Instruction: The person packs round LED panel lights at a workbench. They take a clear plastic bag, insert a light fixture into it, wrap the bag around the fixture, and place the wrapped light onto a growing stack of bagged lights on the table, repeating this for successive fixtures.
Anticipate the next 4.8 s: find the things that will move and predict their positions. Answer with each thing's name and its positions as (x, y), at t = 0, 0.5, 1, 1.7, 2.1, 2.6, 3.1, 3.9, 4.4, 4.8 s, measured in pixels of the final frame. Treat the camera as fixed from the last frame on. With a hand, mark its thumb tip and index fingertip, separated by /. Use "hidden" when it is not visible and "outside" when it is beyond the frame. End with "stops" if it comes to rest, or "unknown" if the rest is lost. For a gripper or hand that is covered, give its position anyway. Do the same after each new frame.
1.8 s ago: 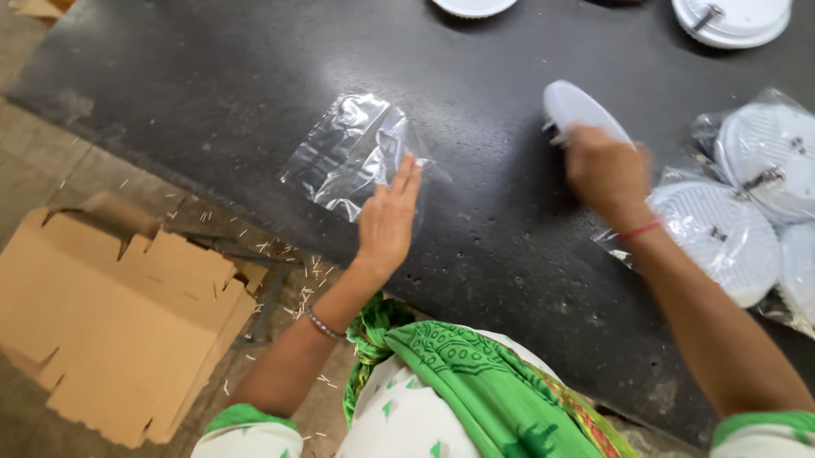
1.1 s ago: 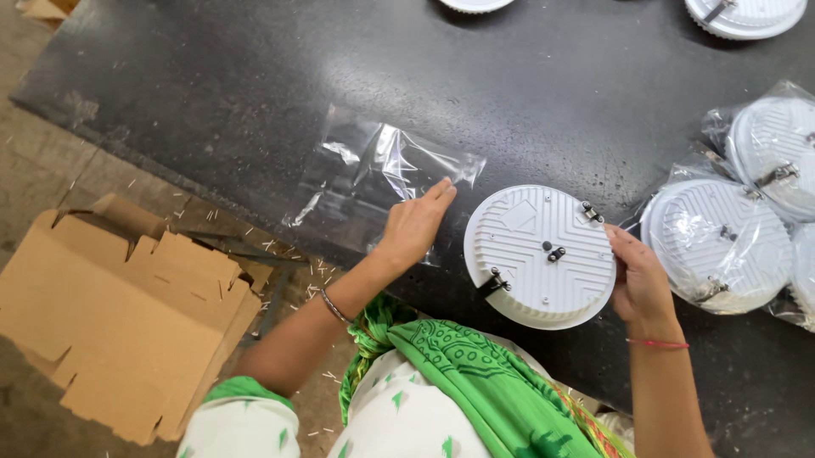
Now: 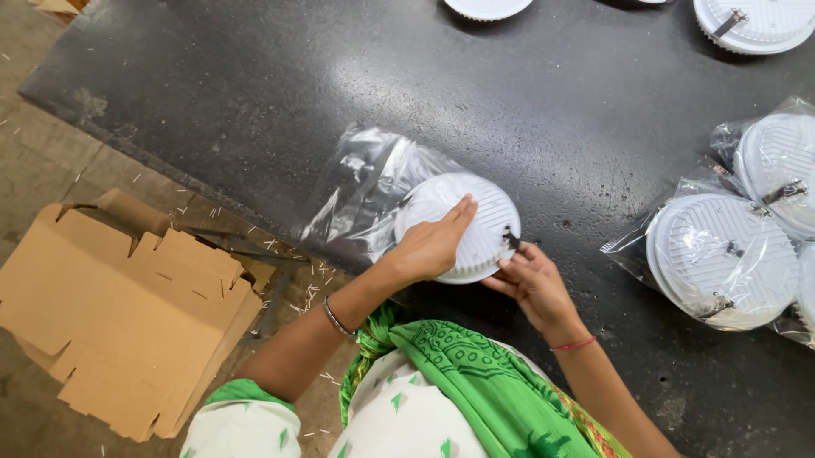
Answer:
round white LED panel light: (458, 228) (511, 222) (485, 196) (489, 199) (487, 285) (483, 291) (497, 299) (481, 295) (512, 311) (693, 257)
clear plastic bag: (388, 197) (479, 200) (491, 206) (491, 203) (490, 264) (484, 278) (498, 287) (482, 291) (513, 307) (682, 247)
left hand: (440, 245)/(469, 201) (531, 296)/(564, 235) (460, 257)/(504, 228) (488, 220)/(494, 214) (455, 213)/(451, 216) (479, 210)/(473, 202) (518, 250)/(499, 224) (469, 237)/(472, 229) (502, 264)/(514, 260) (502, 219)/(515, 202)
right hand: (504, 261)/(502, 245) (540, 276)/(549, 260) (507, 247)/(513, 227) (675, 217)/(656, 207) (538, 227)/(514, 229) (508, 249)/(498, 235) (505, 239)/(495, 228) (498, 240)/(494, 246) (516, 304)/(530, 285) (733, 302)/(734, 314)

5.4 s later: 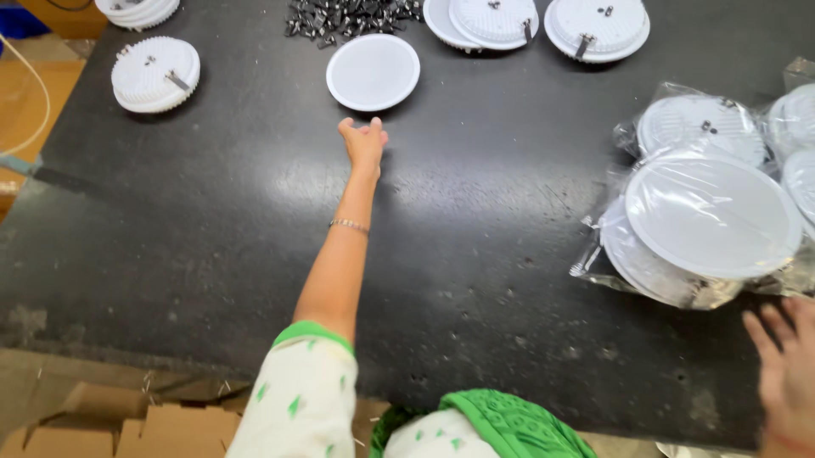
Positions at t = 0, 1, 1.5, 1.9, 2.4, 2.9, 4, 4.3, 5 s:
round white LED panel light: (373, 73) (440, 267) (442, 265) (445, 266) (425, 241) (441, 249) stops
left hand: (379, 108)/(350, 106) (409, 308)/(385, 280) (413, 314)/(390, 279) (417, 311)/(394, 280) (371, 252)/(357, 218) (732, 356)/(768, 322) outside (807, 349)/outside outside
right hand: (805, 307)/(790, 300) (417, 355)/(406, 304) (414, 321)/(403, 278) (460, 215)/(469, 183) (564, 305)/(561, 286) outside outside outside outside

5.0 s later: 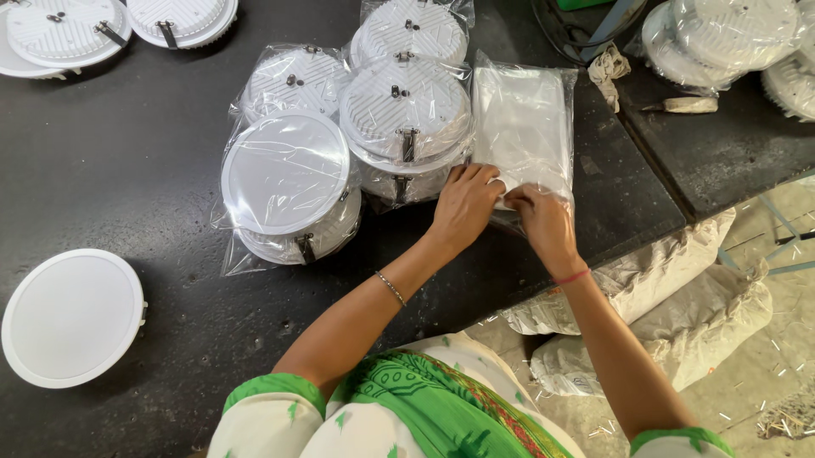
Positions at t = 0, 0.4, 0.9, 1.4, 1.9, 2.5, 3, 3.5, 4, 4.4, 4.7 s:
clear plastic bag: hidden hidden hidden (522, 142) (527, 156) (613, 244) (536, 318) (334, 296) (183, 340) (105, 385) outside
left hand: (493, 196)/(498, 192) (497, 206)/(505, 184) (499, 195)/(502, 192) (511, 194)/(510, 186) (513, 190)/(518, 180) (513, 183)/(518, 176) (536, 251)/(535, 173) (233, 260)/(225, 240) (50, 338)/(49, 333) outside outside
right hand: (514, 200)/(509, 199) (517, 201)/(515, 197) (526, 212)/(520, 208) (537, 199)/(531, 191) (555, 227)/(549, 226) (711, 277)/(697, 277) (521, 192)/(543, 178) (361, 227)/(363, 217) (200, 237)/(197, 231) (48, 268)/(53, 271) outside

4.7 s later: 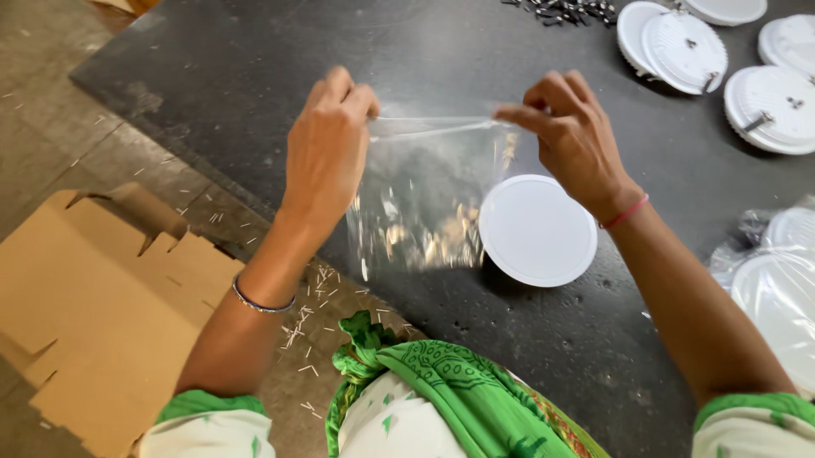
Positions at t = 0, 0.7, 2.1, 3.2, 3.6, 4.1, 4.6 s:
round white LED panel light: (537, 230) (537, 230) (601, 283) (553, 358) (553, 318) (489, 305) (556, 281)
clear plastic bag: (427, 197) (444, 202) (423, 209) (458, 226) (460, 230) (397, 243) (427, 218)
left hand: (377, 126)/(369, 119) (461, 295)/(499, 248) (460, 266)/(490, 226) (468, 299)/(510, 254) (471, 319)/(518, 268) (444, 313)/(474, 260) (475, 329)/(517, 282)
right hand: (531, 113)/(500, 113) (445, 228)/(450, 189) (674, 264)/(657, 257) (595, 312)/(574, 308) (605, 302)/(587, 293) (530, 317)/(519, 289) (599, 305)/(591, 285)

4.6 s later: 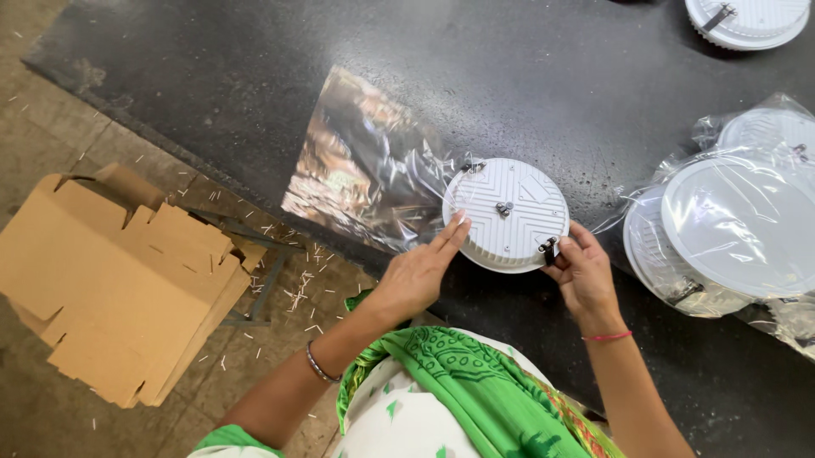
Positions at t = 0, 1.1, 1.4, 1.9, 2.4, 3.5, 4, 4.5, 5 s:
round white LED panel light: (506, 215) (471, 239) (509, 216) (515, 191) (521, 178) (496, 287) (496, 284) (500, 291) (500, 295)
clear plastic bag: (369, 163) (405, 185) (518, 191) (520, 185) (517, 187) (498, 268) (499, 262) (504, 279) (504, 280)
left hand: (428, 268)/(464, 218) (516, 181)/(508, 179) (584, 256)/(578, 247) (463, 233)/(463, 229) (473, 236)/(500, 191) (484, 205)/(483, 215) (478, 184)/(477, 192) (522, 229)/(513, 223) (511, 245)/(503, 209)
right hand: (561, 238)/(554, 219) (531, 255)/(525, 240) (551, 257)/(548, 247) (547, 238)/(547, 223) (556, 223)/(554, 209) (525, 256)/(512, 248) (544, 262)/(515, 241) (528, 246)/(520, 247) (522, 244)/(518, 244)

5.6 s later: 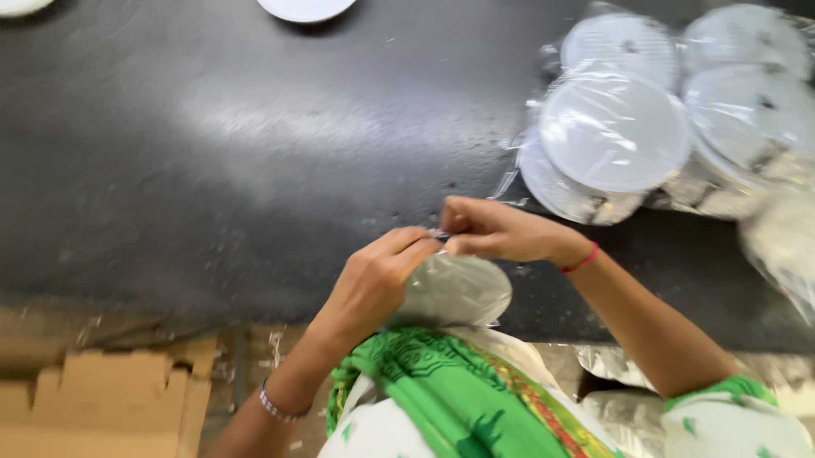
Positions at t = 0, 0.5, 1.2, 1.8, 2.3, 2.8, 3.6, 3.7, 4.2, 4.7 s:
round white LED panel light: (448, 289) (516, 134) (608, 124) stops
clear plastic bag: (448, 282) (506, 128) (603, 123) stops
clear plastic bag: hidden outside outside (787, 287) (626, 286) (475, 275) (285, 235) (249, 215) (220, 280) (229, 298)
left hand: (418, 260)/(434, 243) (373, 213)/(364, 186) (527, 271)/(535, 243) (630, 307)/(691, 237) (545, 279)/(546, 263) (383, 239)/(381, 233) (186, 175)/(176, 185) (161, 207)/(162, 172) (334, 273)/(332, 212) (278, 248)/(276, 185)
right hand: (447, 244)/(452, 241) (563, 211)/(592, 207) (672, 260)/(675, 250) (627, 296)/(625, 274) (572, 268)/(585, 258) (528, 211)/(527, 205) (350, 85)/(331, 87) (347, 76)/(331, 82) (346, 248)/(327, 222) (301, 247)/(269, 219)

